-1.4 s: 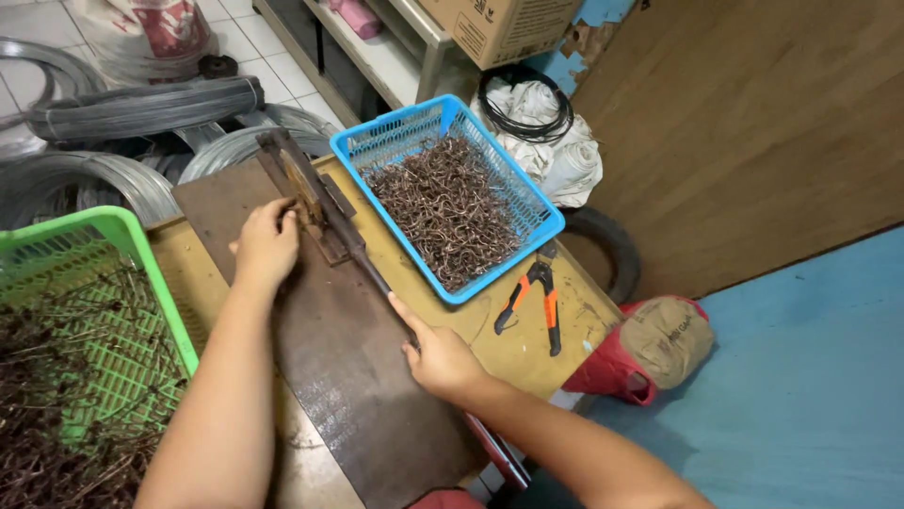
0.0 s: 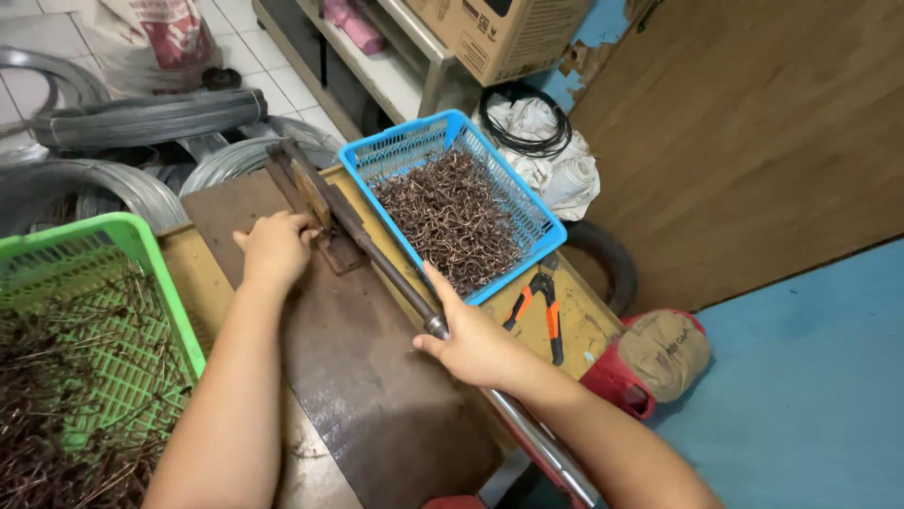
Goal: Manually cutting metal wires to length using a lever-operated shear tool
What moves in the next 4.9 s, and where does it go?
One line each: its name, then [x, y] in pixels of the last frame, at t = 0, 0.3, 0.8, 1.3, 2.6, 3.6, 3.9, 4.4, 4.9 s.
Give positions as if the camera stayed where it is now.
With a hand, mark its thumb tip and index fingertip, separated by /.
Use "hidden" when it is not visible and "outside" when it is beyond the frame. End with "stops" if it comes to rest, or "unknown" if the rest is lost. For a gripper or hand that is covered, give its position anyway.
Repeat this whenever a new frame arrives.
long steel shear lever: [425, 314] [430, 302] [410, 309] [408, 308] [406, 310] [406, 308] [404, 307] [407, 309] [412, 307]
short bent copper-colored wire: [315, 230] [320, 238] [262, 236] [291, 213] hidden hidden hidden hidden hidden
short bent copper-colored wire: hidden hidden hidden hidden hidden [166, 351] [128, 347] [234, 272] [292, 230]
left hand: [310, 233]/[314, 231] [316, 238]/[317, 238] [259, 245]/[253, 247] [282, 176]/[291, 163] [191, 372]/[154, 334] [178, 366]/[182, 359] [109, 318]/[128, 328] [242, 263]/[219, 238] [289, 218]/[274, 220]
right hand: [417, 348]/[423, 264] [423, 331]/[429, 254] [416, 353]/[431, 346] [417, 350]/[429, 347] [414, 348]/[435, 355] [416, 347]/[436, 353] [415, 349]/[434, 354] [417, 352]/[428, 338] [420, 351]/[419, 309]

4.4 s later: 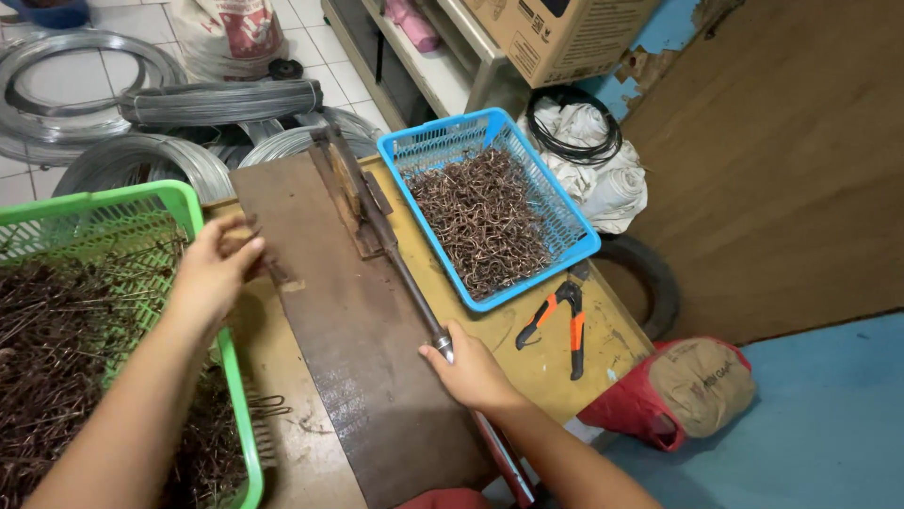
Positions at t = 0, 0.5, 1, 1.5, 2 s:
short bent copper-colored wire: [258, 249] [322, 216] [321, 211] [343, 216] [344, 217]
left hand: [267, 242]/[249, 216] [320, 204]/[306, 205] [317, 198]/[299, 202] [343, 201]/[334, 207] [346, 211]/[342, 211]
right hand: [426, 349]/[439, 336] [427, 348]/[432, 305] [431, 338]/[431, 291] [423, 344]/[424, 295] [422, 342]/[424, 292]

